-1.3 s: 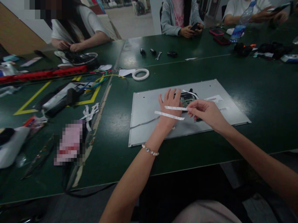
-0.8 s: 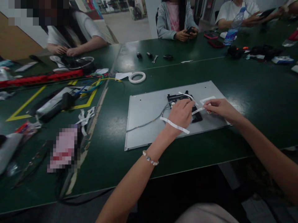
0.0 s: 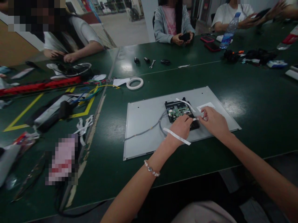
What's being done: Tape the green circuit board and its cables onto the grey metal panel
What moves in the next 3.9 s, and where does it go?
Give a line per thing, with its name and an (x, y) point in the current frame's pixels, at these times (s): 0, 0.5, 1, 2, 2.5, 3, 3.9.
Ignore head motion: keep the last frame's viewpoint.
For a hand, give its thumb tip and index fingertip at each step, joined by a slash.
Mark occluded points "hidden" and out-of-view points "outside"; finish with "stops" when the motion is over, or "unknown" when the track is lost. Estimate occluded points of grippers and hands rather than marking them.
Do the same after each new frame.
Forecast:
grey metal panel: (178, 121) (178, 121) (178, 121) (178, 121) (178, 121) (178, 121) (187, 123)
white tape strip: (196, 118) (194, 124) (194, 129) stops
white tape strip: (177, 136) (174, 132) (182, 111) (155, 115) (159, 119) (161, 119) (170, 122)
left hand: (188, 124)/(192, 124) (187, 122)/(187, 123) (174, 120)/(177, 116) (155, 126)/(165, 118) (161, 123)/(159, 110) (166, 124)/(161, 111) (155, 161)/(151, 147)
right hand: (200, 117)/(202, 113) (198, 138)/(189, 130) (200, 133)/(190, 129) (167, 126)/(163, 125) (163, 139)/(161, 129) (171, 152)/(166, 138) (223, 143)/(216, 121)

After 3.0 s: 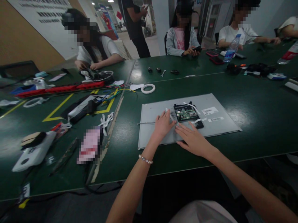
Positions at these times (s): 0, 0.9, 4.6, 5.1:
grey metal panel: (186, 120) (193, 122) (222, 93) (222, 93)
white tape strip: (170, 116) (178, 117) hidden hidden
left hand: (174, 121)/(170, 110) (166, 147)/(163, 135) (164, 153)/(165, 144) (164, 153)/(165, 144)
right hand: (178, 142)/(175, 131) (224, 141)/(218, 121) unknown

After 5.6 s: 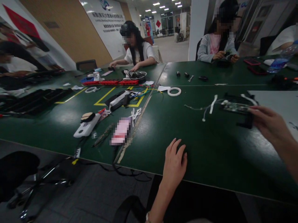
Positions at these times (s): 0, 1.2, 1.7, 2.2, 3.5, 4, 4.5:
green circuit board in black frame with cables: (237, 108) (195, 120) (196, 121) (196, 121) (197, 120) (197, 120) (200, 116)
white tape strip: hidden hidden hidden (257, 108) (188, 129) stops
white tape strip: (213, 104) (179, 117) (179, 117) (179, 117) (179, 117) (179, 117) (180, 113)
left hand: (184, 154)/(187, 147) (202, 123)/(197, 114) (202, 124)/(197, 115) (202, 123)/(197, 114) (201, 126)/(196, 116) (202, 127)/(196, 117) (205, 124)/(198, 113)

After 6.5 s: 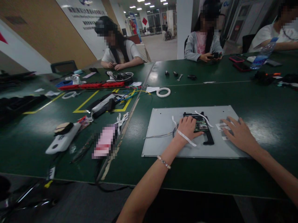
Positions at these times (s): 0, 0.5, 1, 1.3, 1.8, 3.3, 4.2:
white tape strip: (187, 138) (180, 135) (182, 137) (182, 137) (182, 137) (182, 136) (163, 132)
white tape strip: (174, 121) (172, 121) (172, 121) (172, 121) (172, 121) (172, 121) (176, 127)
left hand: (203, 133)/(195, 123) (195, 125)/(193, 117) (198, 132)/(197, 121) (198, 132)/(197, 121) (198, 132)/(197, 121) (201, 129)/(199, 119) (173, 125)/(178, 121)

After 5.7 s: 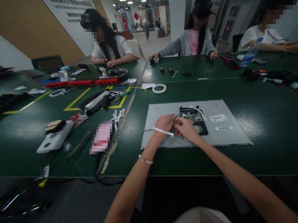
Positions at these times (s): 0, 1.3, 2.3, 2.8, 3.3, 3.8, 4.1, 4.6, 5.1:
white tape strip: (163, 131) (167, 131) (209, 125) (208, 126) stops
left hand: (172, 118)/(174, 115) (177, 123)/(175, 111) (200, 130)/(201, 121) (212, 138)/(208, 127) (211, 139)/(205, 128) (209, 139)/(205, 128) (209, 139)/(205, 128) (209, 140)/(204, 128) (208, 140)/(200, 128)
right hand: (175, 125)/(173, 123) (182, 131)/(181, 133) (212, 122)/(213, 124) (209, 125)/(210, 126) (215, 127)/(212, 123) (212, 141)/(208, 128) (214, 129)/(210, 118) (211, 133)/(206, 122) (218, 148)/(212, 130)

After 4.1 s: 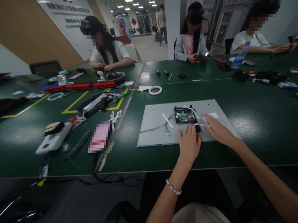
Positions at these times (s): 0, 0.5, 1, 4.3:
left hand: (199, 136)/(196, 126) (200, 137)/(196, 126) (199, 136)/(192, 126) (175, 152)/(177, 144)
right hand: (204, 127)/(201, 116) (202, 130)/(198, 121) (208, 144)/(203, 127) unknown

